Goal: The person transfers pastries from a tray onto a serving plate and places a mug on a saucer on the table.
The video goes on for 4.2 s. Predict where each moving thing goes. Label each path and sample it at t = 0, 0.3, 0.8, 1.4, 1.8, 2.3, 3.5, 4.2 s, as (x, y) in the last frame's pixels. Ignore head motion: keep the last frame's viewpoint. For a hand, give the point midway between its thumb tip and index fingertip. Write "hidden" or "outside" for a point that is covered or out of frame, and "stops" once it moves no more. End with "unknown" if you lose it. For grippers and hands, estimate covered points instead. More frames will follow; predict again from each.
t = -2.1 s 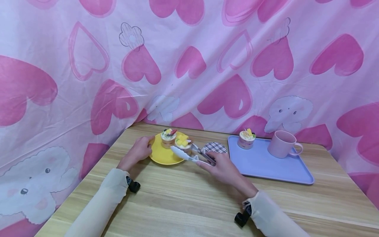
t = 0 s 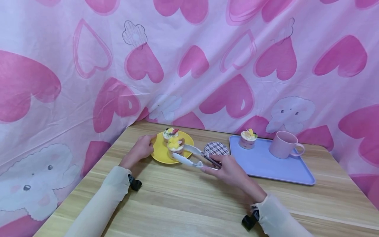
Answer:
metal tongs with white tips: (200, 159) (198, 162) (205, 158) (217, 157) (234, 153) (247, 149) (260, 145) (260, 146)
right hand: (204, 166) (202, 165) (209, 164) (221, 162) (237, 159) (248, 153) (263, 154) (263, 154)

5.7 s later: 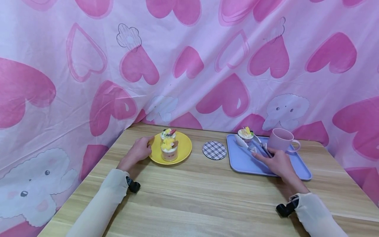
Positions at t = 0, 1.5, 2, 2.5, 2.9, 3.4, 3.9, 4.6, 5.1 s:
metal tongs with white tips: (256, 145) (254, 146) (253, 146) (250, 146) (248, 147) (244, 147) (239, 148) (232, 150) (226, 150)
cupcake with cream and yellow fruit slices: (245, 137) (243, 134) (241, 133) (238, 134) (235, 134) (231, 135) (225, 136) (218, 138) (213, 139)
right hand: (260, 154) (258, 153) (257, 153) (255, 151) (252, 151) (249, 151) (244, 152) (235, 155) (230, 157)

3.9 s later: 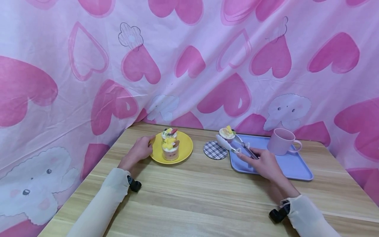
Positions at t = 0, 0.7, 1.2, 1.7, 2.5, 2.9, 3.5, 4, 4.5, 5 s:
metal tongs with white tips: (240, 148) (233, 150) (228, 150) (219, 151) (206, 148) (201, 148) (201, 149) (204, 152) (205, 152) (213, 151)
cupcake with cream and yellow fruit slices: (227, 136) (220, 138) (214, 139) (206, 139) (193, 138) (188, 137) (187, 138) (183, 139) stops
right hand: (245, 152) (237, 155) (231, 157) (223, 157) (209, 154) (203, 156) (203, 160) (207, 160) (209, 157) (216, 157)

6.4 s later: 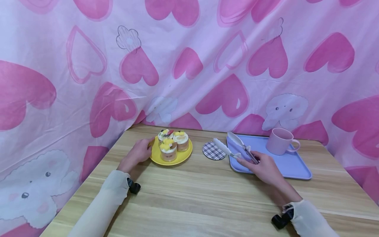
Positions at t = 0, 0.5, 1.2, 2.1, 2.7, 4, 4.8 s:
metal tongs with white tips: (241, 152) (251, 155) (265, 165) (284, 170) (285, 172) (290, 177) (290, 179)
right hand: (245, 162) (255, 165) (268, 172) (290, 176) (292, 177) (299, 182) (303, 168)

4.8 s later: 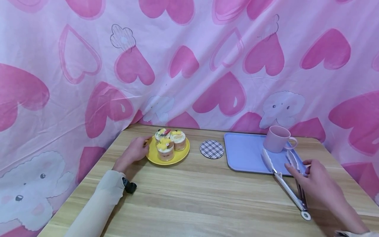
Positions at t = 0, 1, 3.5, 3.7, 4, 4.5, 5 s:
pink mug: (277, 139) (277, 139) hidden (276, 134) (269, 132) (254, 135) (244, 136)
left hand: (149, 141) (182, 131) (205, 152) stops
right hand: (300, 166) (298, 135) unknown

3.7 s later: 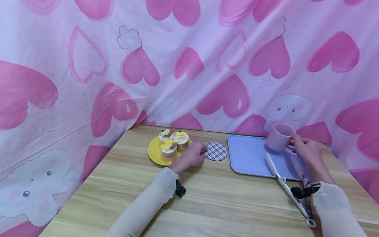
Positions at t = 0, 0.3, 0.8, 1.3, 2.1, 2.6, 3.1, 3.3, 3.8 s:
pink mug: (280, 137) (273, 136) (258, 137) (247, 139) (229, 140) (221, 141) (219, 142) (218, 142) hidden
right hand: (296, 139) (288, 136) (271, 136) (260, 137) (241, 138) (233, 138) (230, 139) (230, 139) unknown

